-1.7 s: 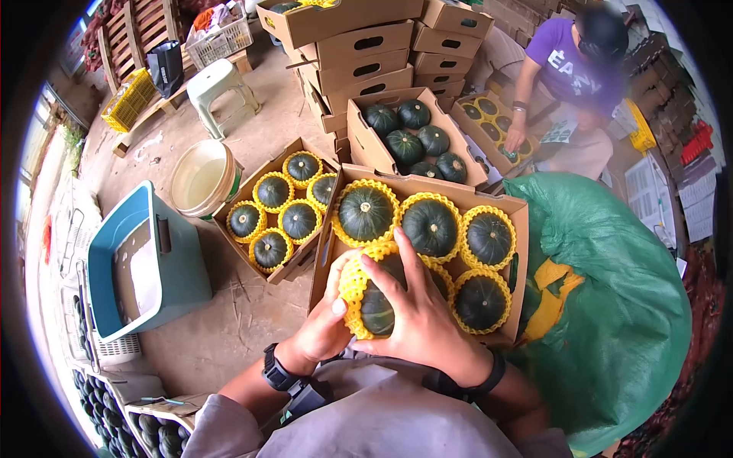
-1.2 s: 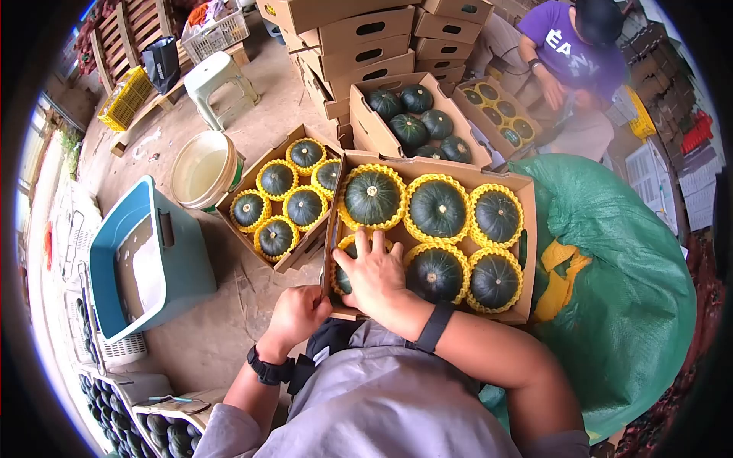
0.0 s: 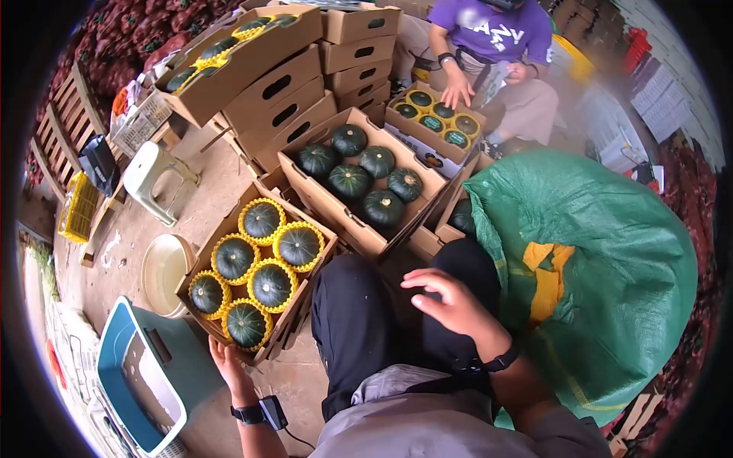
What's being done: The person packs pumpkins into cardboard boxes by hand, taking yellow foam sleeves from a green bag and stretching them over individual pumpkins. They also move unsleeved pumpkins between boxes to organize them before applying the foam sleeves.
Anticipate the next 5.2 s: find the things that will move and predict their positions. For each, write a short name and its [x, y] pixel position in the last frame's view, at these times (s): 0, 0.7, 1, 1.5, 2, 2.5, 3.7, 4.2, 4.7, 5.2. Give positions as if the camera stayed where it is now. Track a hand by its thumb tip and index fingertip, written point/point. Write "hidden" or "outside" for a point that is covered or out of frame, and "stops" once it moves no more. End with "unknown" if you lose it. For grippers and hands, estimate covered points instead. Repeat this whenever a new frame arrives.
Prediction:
cardboard box of pumpkins: [362, 181] [368, 173] [380, 164] [414, 260] [403, 292] [410, 286] stops
green woven bag: [590, 269] [590, 269] [590, 269] [590, 269] [606, 270] [610, 259] [591, 266] stops
dark green pumpkin: [349, 181] [349, 181] [349, 181] [349, 181] [349, 181] [349, 181] [297, 333] [320, 346] [330, 346] [333, 349]
left hand: [229, 348]/[212, 332] [334, 270]/[320, 241] [307, 243]/[287, 214] [342, 272]/[326, 278] [371, 393]/[359, 387] [421, 349]/[420, 320] [249, 369]/[284, 326] [261, 353]/[316, 320] [272, 350]/[341, 329] [277, 345]/[348, 327]
right hand: [415, 301]/[408, 286] [372, 246]/[383, 243] [377, 222]/[389, 222] [488, 352]/[500, 338] [563, 256]/[560, 254] [547, 192]/[548, 196] [417, 325]/[425, 325] [463, 345]/[466, 342] [469, 336]/[466, 334] [470, 334]/[467, 329]

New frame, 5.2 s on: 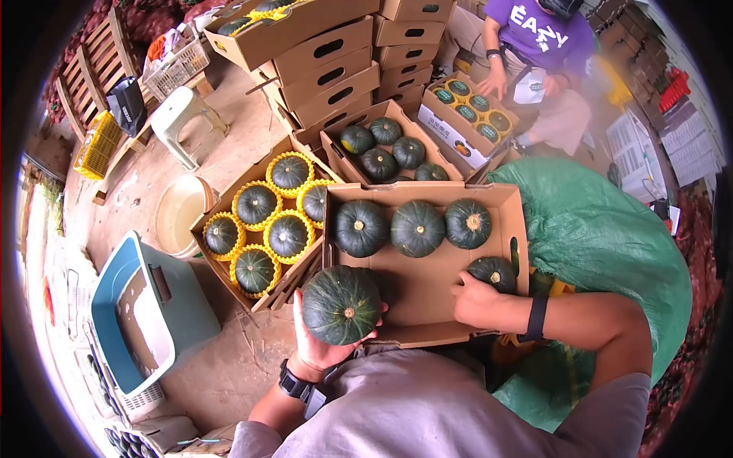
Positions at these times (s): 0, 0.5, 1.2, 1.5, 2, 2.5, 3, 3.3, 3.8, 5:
green woven bag: [596, 258] [596, 258] [596, 258] [596, 258] [596, 258] [596, 258] [601, 276] [614, 292] hidden [620, 300]
dark green pumpkin: [340, 305] [340, 301] [429, 287] [442, 285] [433, 277] [433, 277] [433, 277] [444, 295] [465, 295] [465, 295]
dark green pumpkin: [490, 276] [490, 276] [477, 275] [556, 248] [551, 266] [531, 266] [472, 291] stops
left hand: [290, 287]/[363, 280] [284, 288]/[354, 273] [420, 319]/[453, 274] [425, 309]/[472, 285] [499, 304]/[503, 297] [450, 317]/[451, 305] [384, 326]/[373, 294] [439, 313]/[456, 270] unknown
right hand: [474, 314]/[471, 310] [489, 297]/[498, 295] [475, 303]/[461, 259] [602, 247]/[557, 201] [597, 246]/[560, 222] [579, 275]/[545, 225] [539, 292]/[536, 298] [620, 222]/[621, 220] unknown

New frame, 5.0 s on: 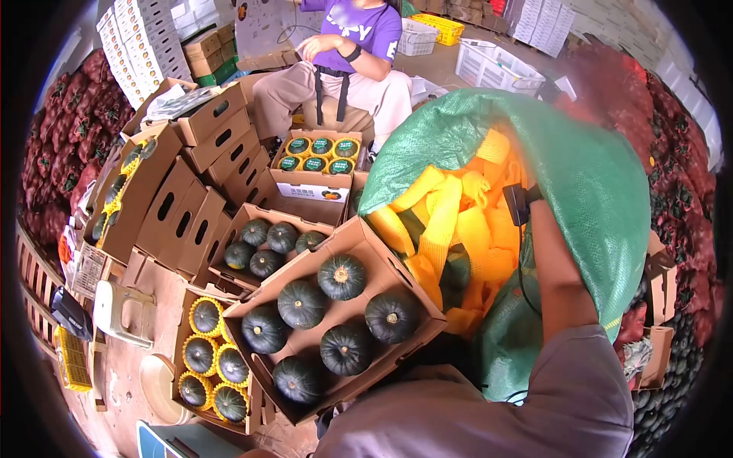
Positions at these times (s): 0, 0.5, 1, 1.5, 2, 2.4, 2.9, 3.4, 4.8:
green woven bag: [538, 218] [533, 209] [514, 201] [520, 208] [556, 221] [536, 226] [536, 226] [547, 216] [535, 219]
yellow foam sleeve: hidden hidden hidden hidden [399, 281] [399, 281] [398, 301] [395, 296] [280, 370]
left hand: outside [244, 444]/[243, 401] [233, 411]/[234, 396] [248, 412]/[252, 396] [249, 404]/[254, 395] [266, 381]/[266, 374] [388, 324]/[400, 287] [387, 319]/[397, 293] [294, 367]/[247, 338]
right hand: [463, 161]/[462, 143] [436, 213]/[442, 199] [376, 158]/[373, 141] [411, 251]/[396, 229] [443, 121]/[442, 127] [415, 273]/[399, 221] [432, 253]/[424, 240] [457, 190]/[455, 179] [369, 298]/[352, 274]

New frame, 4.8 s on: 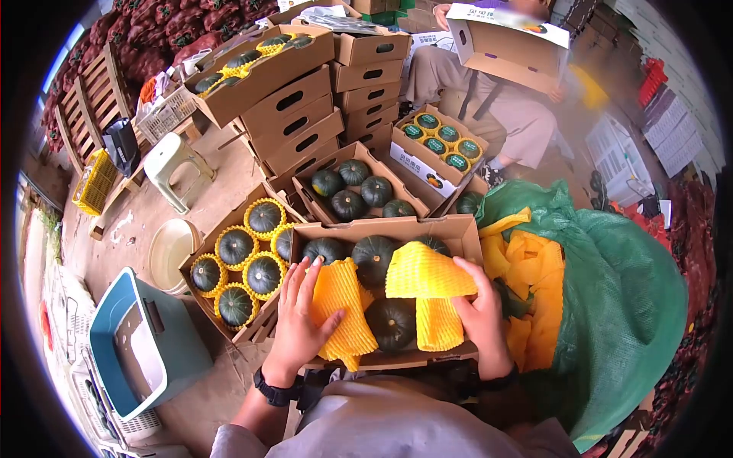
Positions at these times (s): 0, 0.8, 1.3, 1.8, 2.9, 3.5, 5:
dark green pumpkin: hidden hidden hidden hidden [461, 328] [452, 313] hidden
yellow foam sleeve: [428, 273] [427, 331] [487, 312] [442, 360] [457, 309] [426, 306] hidden
yellow foam sleeve: [439, 323] [412, 315] [387, 306] [387, 306] [387, 306] [387, 306] [468, 325]
left hand: [342, 314]/[318, 263] [438, 331]/[411, 313] [473, 329]/[486, 319] [464, 350]/[460, 344] [438, 281]/[451, 264] [420, 304]/[443, 285] [463, 310]/[469, 311]
right hand: [452, 292]/[453, 263] [453, 321]/[441, 309] [515, 287]/[513, 273] [495, 329]/[472, 319] [509, 298]/[483, 297] [443, 345]/[481, 278] [511, 298]/[494, 295]

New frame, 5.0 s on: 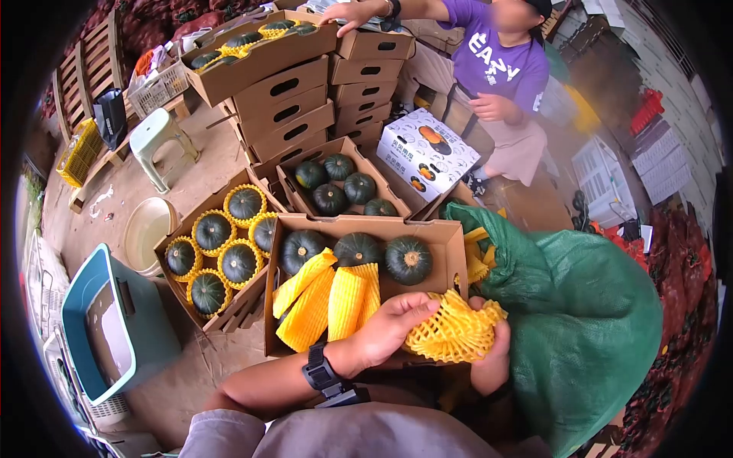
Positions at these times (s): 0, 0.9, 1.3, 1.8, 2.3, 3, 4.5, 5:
dark green pumpkin: [408, 260] [408, 260] [412, 274] [432, 284] [418, 292] [423, 261] stops
yellow foam sleeve: [451, 329] [430, 335] [415, 285] [429, 271] [426, 256] [408, 260] [412, 247] [412, 247]
yellow foam sleeve: [346, 305] [346, 305] [346, 305] [346, 305] [346, 305] [345, 317] hidden [355, 356]
yellow foam sleeve: [368, 291] [368, 291] [368, 291] [368, 291] [368, 291] [364, 312] [424, 282] [424, 282]
left hand: [444, 314]/[450, 316] [417, 346]/[418, 330] [403, 255]/[397, 238] [420, 249]/[434, 250] [405, 269]/[405, 232] [365, 329]/[359, 270] unknown
right hand: [491, 306]/[474, 302] [495, 301]/[459, 286] [438, 296]/[446, 264] [473, 270]/[457, 262] [452, 285]/[445, 257] [416, 283]/[412, 240] unknown

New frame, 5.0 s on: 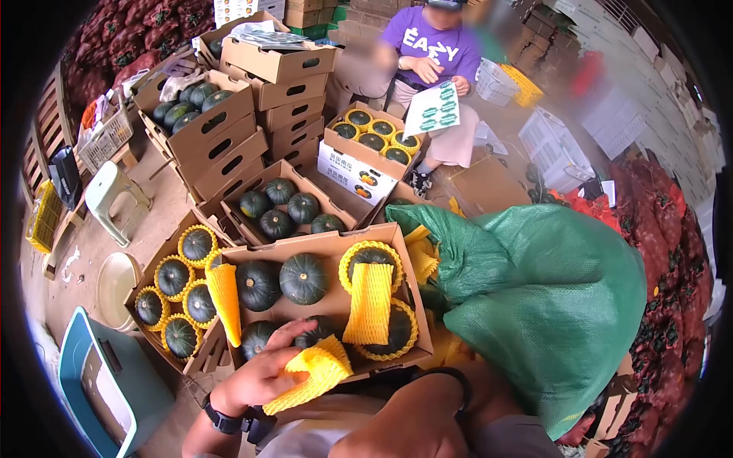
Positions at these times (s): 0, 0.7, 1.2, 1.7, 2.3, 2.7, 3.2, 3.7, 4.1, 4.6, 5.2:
dark green pumpkin: [304, 278] [304, 278] [304, 278] [311, 293] [318, 313] [304, 302] [288, 313] [292, 306] [282, 313] [304, 283] [292, 286]
yellow foam sleeve: [312, 373] [333, 308] [301, 334] [295, 304] [293, 299] [274, 271] [282, 279] [268, 276] [256, 281] [287, 286] [272, 286]
yellow foam sleeve: [312, 367] [312, 367] [312, 367] [312, 367] [312, 367] [312, 367] [312, 367] [312, 367] [312, 367] [323, 364] [305, 339]
left hand: [304, 379]/[317, 359] [368, 358]/[331, 292] [309, 355]/[291, 322] [273, 277]/[270, 258] [258, 274]/[284, 254] [262, 286]/[243, 251] [241, 294]/[283, 281] [281, 314]/[265, 281] [226, 330]/[255, 274] [305, 365]/[309, 337] [302, 332]/[273, 329]
right hand: outside [375, 290]/[371, 277] [376, 327]/[333, 283] [321, 316]/[321, 269] [339, 268]/[319, 276] [308, 298]/[315, 259] [300, 295]/[298, 268] [306, 303]/[308, 255] [296, 294]/[291, 256] [309, 305]/[285, 269] [301, 340]/[285, 331]

